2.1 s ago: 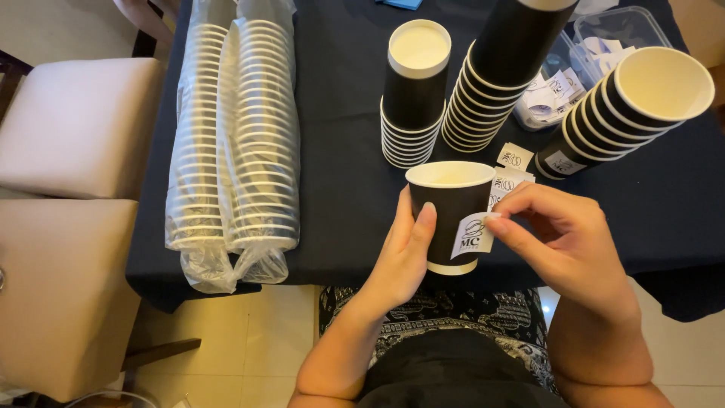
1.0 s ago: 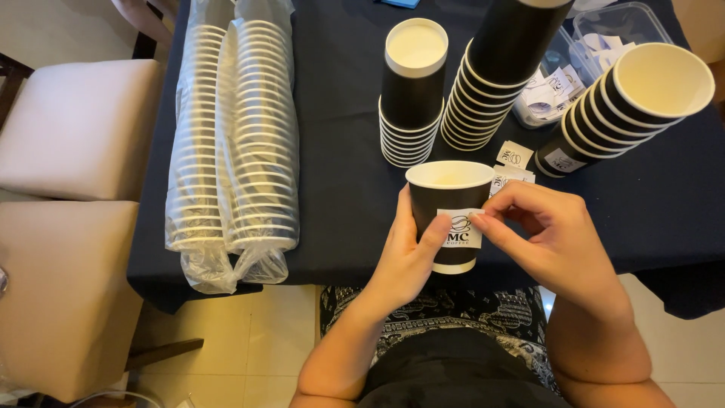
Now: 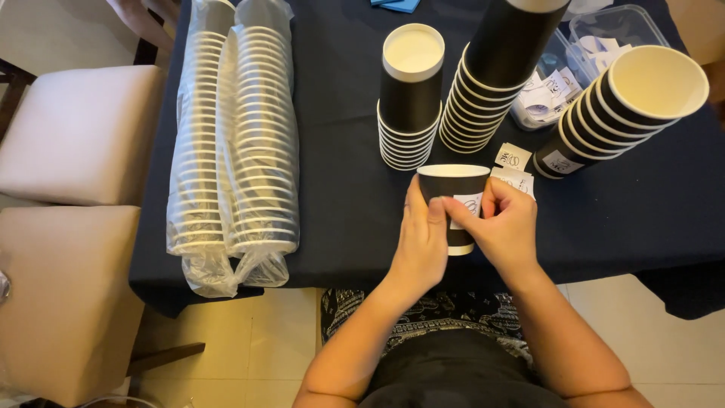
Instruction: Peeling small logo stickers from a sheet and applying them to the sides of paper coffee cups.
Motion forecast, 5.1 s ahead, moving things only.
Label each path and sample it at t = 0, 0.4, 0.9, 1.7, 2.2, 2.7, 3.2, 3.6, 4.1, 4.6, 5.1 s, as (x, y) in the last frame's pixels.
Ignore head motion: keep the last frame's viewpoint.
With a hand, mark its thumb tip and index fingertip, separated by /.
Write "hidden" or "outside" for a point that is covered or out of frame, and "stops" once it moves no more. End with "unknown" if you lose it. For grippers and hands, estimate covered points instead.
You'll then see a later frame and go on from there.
black paper cup: (453, 204) (454, 208) (446, 209) outside (665, 76) stops
white MC logo sticker: (466, 210) (460, 208) (456, 216) (667, 58) hidden hidden hidden hidden hidden hidden hidden
white MC logo sticker: hidden hidden hidden (498, 195) (498, 195) (489, 195) (450, 212) (446, 225) (450, 231) stops
left hand: (433, 197)/(422, 173) (416, 200)/(429, 182) (443, 204)/(426, 177) (402, 194)/(416, 163) (379, 158)/(372, 133) (417, 183)/(420, 169) (452, 218)/(452, 206) (462, 238)/(450, 216) (464, 247)/(454, 222) stops
right hand: (445, 199)/(491, 220) (461, 218)/(502, 220) (478, 204)/(485, 231) (668, 45)/outside outside (481, 192)/(487, 186) (474, 225)/(474, 222) (474, 242)/(473, 239) (474, 248)/(471, 251) (473, 249)/(473, 253) (476, 249)/(477, 253)

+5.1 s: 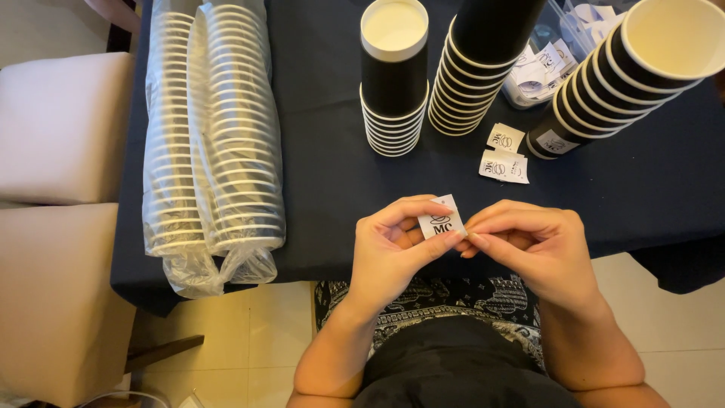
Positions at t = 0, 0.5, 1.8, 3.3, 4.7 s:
black paper cup: (394, 58) (394, 58) (394, 58) outside (443, 215)
white MC logo sticker: (441, 220) (443, 220) (418, 179) hidden (494, 170)
left hand: (460, 241)/(448, 213) (458, 241)/(449, 214) (396, 186)/(401, 187) (427, 118)/(368, 44) (459, 286)/(430, 176)
right hand: (469, 238)/(469, 242) (474, 241)/(469, 241) (527, 154)/(525, 155) (458, 10)/outside (514, 224)/(487, 181)

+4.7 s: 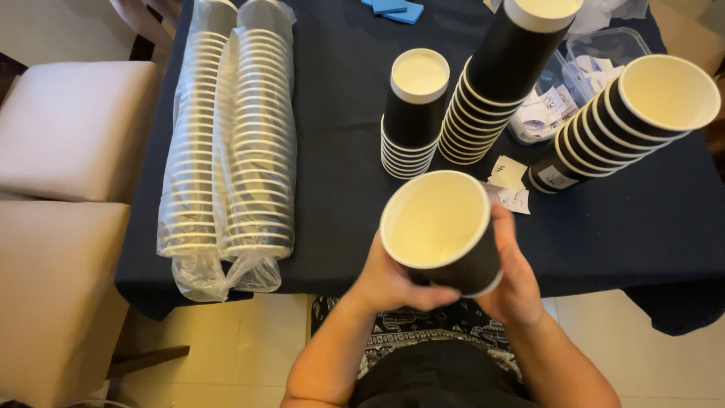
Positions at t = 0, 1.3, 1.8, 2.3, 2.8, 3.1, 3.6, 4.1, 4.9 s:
black paper cup: (444, 235) (452, 228) (451, 230) (450, 234) (447, 238) (445, 231) (680, 137) (686, 84) (686, 84)
black paper cup: (416, 97) (416, 97) (416, 97) (416, 97) (416, 97) (416, 97) (416, 97) (416, 97) (508, 107)
white MC logo sticker: (494, 195) (462, 243) (460, 241) (455, 242) (455, 249) (450, 240) hidden hidden hidden
left hand: (456, 302)/(435, 196) (435, 235)/(442, 203) (448, 228)/(443, 203) (436, 228)/(445, 208) (423, 232)/(430, 204) (419, 227)/(437, 201) (465, 185)/(406, 122) (442, 140)/(375, 87) (444, 159)/(375, 86)
right hand: (511, 247)/(487, 206) (463, 232)/(479, 242) (461, 231)/(477, 240) (462, 235)/(492, 233) (438, 253)/(489, 233) (465, 233)/(487, 215) (597, 195)/outside (627, 158)/outside (481, 115)/(509, 74)

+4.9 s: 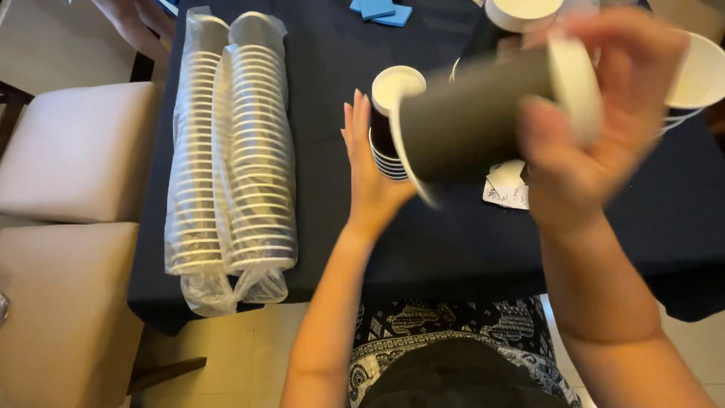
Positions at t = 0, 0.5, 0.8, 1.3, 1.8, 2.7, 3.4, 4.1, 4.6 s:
black paper cup: (493, 117) (422, 202) stops
sticker backing paper: (506, 180) (506, 180) (503, 187) (492, 205) (467, 247) hidden hidden hidden hidden
white MC logo sticker: hidden hidden hidden hidden (501, 196) (501, 196) (497, 203) (482, 265) (470, 276)
left hand: (438, 167)/(364, 101) (454, 232)/(397, 176) (457, 238)/(382, 173) (452, 248)/(442, 237) (458, 259)/(448, 239) (510, 241)/(521, 220) (494, 212)/(494, 218) (487, 279)/(492, 273) (461, 285)/(472, 284)
right hand: (467, 127)/(492, 84) (506, 186)/(506, 180) (503, 190)/(503, 186) (507, 214)/(513, 206) (488, 246)/(489, 256) unknown

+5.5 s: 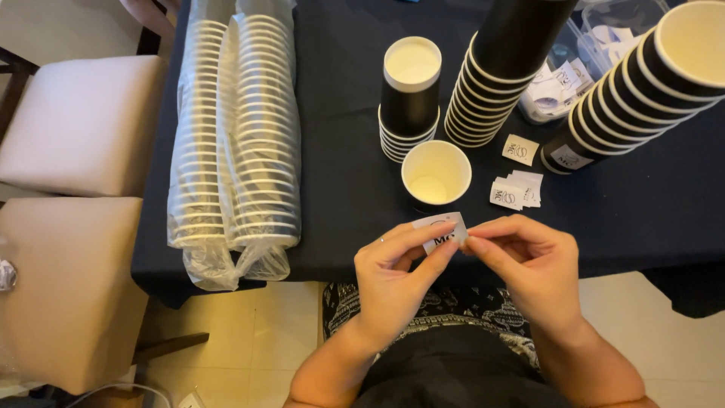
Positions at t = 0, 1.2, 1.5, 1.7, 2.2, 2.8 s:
white MC logo sticker: (441, 232) (445, 246) stops
left hand: (456, 246)/(454, 226) (461, 268)/(452, 242) stops
right hand: (469, 243)/(471, 236) (479, 264)/(473, 266) stops

